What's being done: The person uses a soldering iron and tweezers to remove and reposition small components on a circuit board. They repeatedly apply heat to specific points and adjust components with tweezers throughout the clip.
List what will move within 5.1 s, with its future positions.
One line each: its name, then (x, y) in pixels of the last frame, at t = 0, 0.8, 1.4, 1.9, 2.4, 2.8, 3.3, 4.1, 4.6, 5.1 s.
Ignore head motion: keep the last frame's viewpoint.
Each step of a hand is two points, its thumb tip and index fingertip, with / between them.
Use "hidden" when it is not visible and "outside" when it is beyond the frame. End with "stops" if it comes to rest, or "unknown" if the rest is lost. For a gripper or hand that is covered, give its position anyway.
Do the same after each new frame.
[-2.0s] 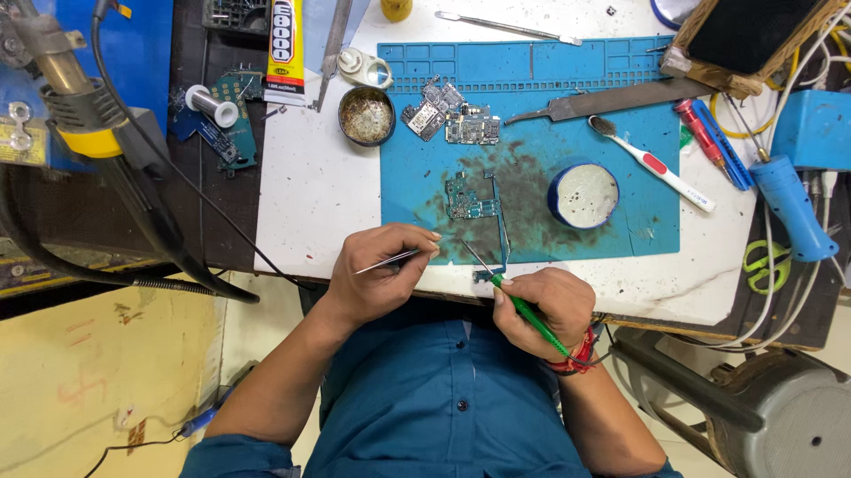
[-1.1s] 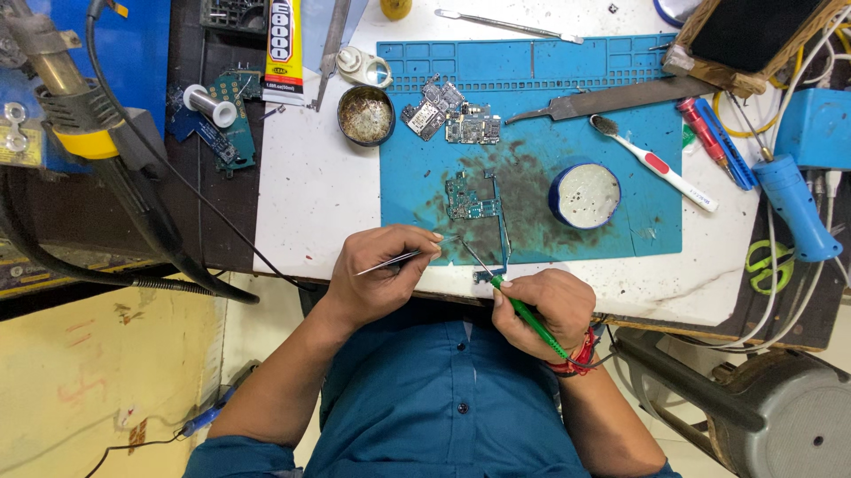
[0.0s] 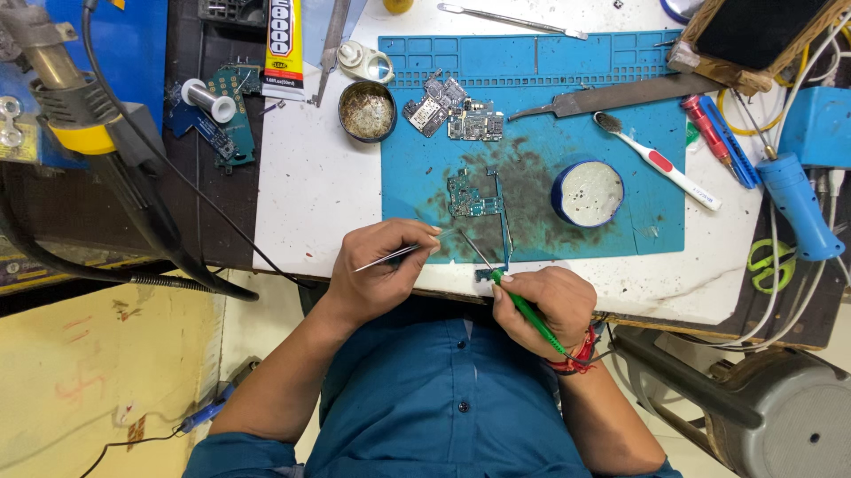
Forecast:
green soldering iron: (519, 301) (518, 298) (521, 297) (519, 297) (518, 297) (526, 299) (544, 294) (637, 212) (626, 210) (602, 221)
metal tweezers: (399, 252) (401, 250) (402, 248) (402, 248) (400, 247) (401, 248) (397, 246) (426, 241) (489, 228) (511, 236)
round blue tin of white paste: (588, 194) (588, 194) (588, 194) (588, 194) (588, 194) (588, 194) (588, 194) (592, 198) (580, 211) (558, 224)
left hand: (430, 248)/(432, 243) (433, 248)/(431, 240) (430, 249)/(433, 242) (429, 249)/(432, 245) (429, 248)/(433, 244) (429, 249)/(431, 244) (429, 249)/(430, 242) (460, 238)/(457, 224) (523, 221)/(526, 210) (542, 222)/(552, 211)
right hand: (499, 286)/(508, 281) (502, 282)/(510, 278) (503, 281)/(513, 278) (501, 284)/(510, 278) (501, 282)/(510, 279) (509, 283)/(516, 279) (530, 280)/(542, 272) (565, 224)/(632, 179) (541, 227)/(623, 181) (528, 243)/(595, 194)

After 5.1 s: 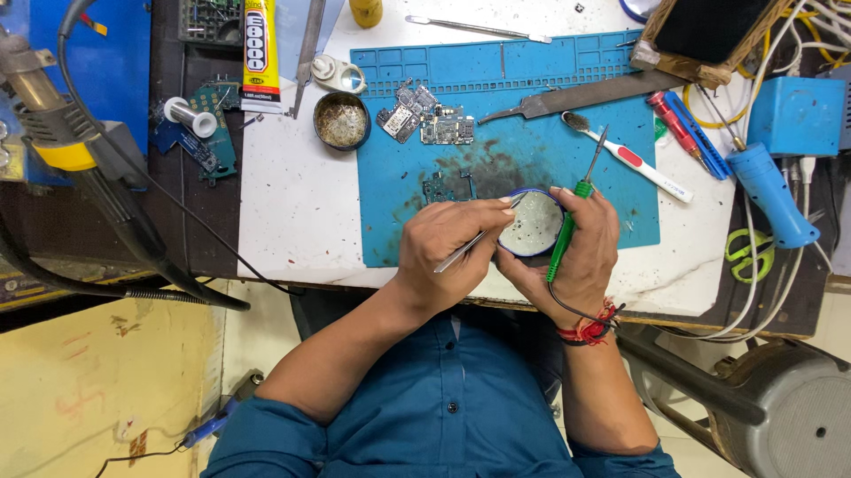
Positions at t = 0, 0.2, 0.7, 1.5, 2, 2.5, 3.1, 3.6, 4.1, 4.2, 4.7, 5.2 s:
green soldering iron: (570, 219) (569, 219) (589, 209) (498, 294) (495, 293) (497, 293) (512, 286) stops
metal tweezers: (477, 236) (480, 234) (429, 239) (384, 257) (386, 255) (384, 255) (383, 243) stops
round blue tin of white paste: (529, 223) (530, 223) (549, 206) (541, 200) stops
left hand: (507, 222)/(514, 210) (511, 220)/(517, 208) (462, 232)/(461, 224) (413, 250)/(412, 247) (415, 249)/(414, 246) (415, 249)/(412, 247) (412, 250)/(413, 237) stops
right hand: (503, 244)/(561, 192) (501, 246)/(560, 194) (514, 223)/(583, 177) (479, 276)/(489, 276) (473, 277)/(484, 275) (477, 276)/(487, 274) (494, 274)/(502, 268) stops

